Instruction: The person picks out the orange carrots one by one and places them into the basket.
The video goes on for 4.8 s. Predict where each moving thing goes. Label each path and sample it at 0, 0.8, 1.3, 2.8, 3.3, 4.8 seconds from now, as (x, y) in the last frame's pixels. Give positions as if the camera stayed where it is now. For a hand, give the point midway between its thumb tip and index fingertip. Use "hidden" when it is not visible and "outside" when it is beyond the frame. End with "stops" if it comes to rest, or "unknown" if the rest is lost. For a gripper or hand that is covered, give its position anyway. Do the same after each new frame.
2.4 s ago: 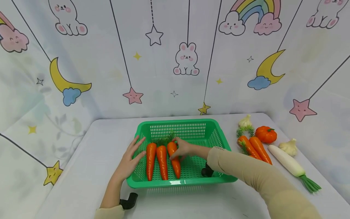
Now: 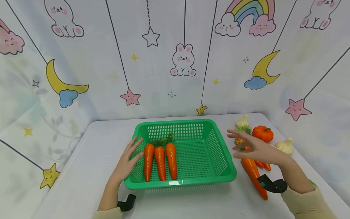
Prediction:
orange carrot: (254, 176) (254, 176) (254, 176) (251, 168) (251, 157) (200, 139)
right hand: (233, 143) (252, 153) (252, 160) (251, 159) (253, 148) (199, 129)

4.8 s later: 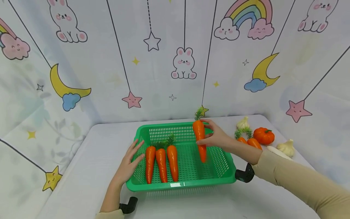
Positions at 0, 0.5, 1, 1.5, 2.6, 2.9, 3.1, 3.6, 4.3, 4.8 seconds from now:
orange carrot: (201, 140) (192, 142) (185, 148) (183, 155) (181, 162) stops
right hand: (200, 131) (190, 135) (182, 142) (180, 149) (181, 153) (181, 150) (182, 145) (196, 138) (225, 137) (247, 134)

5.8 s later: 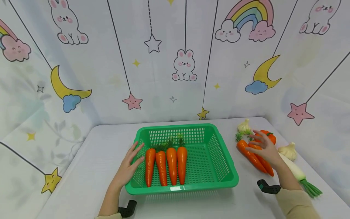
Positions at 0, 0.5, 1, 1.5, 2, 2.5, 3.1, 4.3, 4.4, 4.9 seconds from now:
orange carrot: (250, 156) (250, 156) (243, 158) (241, 160) (239, 157) (241, 150) (238, 141) (203, 142) (200, 142) (195, 149)
right hand: (252, 138) (250, 144) (241, 148) (237, 151) (237, 149) (241, 141) (240, 131) (203, 132) (200, 133) (193, 141)

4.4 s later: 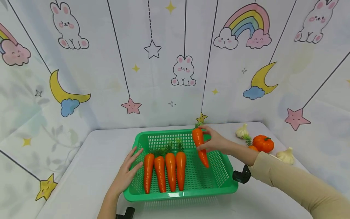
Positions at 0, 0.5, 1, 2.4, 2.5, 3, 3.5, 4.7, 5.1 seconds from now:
orange carrot: (201, 147) (195, 153) (191, 159) (193, 170) stops
right hand: (199, 138) (192, 145) (188, 153) (190, 161) (191, 160) (197, 146) (219, 139) (260, 144) (258, 151)

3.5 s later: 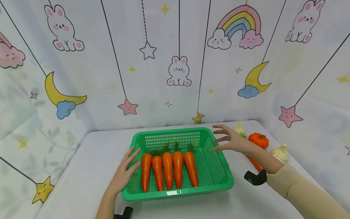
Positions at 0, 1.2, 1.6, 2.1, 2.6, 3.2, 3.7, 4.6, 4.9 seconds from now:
orange carrot: (255, 161) (255, 161) (255, 161) (254, 161) (251, 163) (232, 145) (220, 143) (204, 151) (201, 157)
right hand: (215, 138) (254, 141) (253, 148) (247, 153) (248, 154) (240, 140) (223, 137) (203, 146) (198, 151)

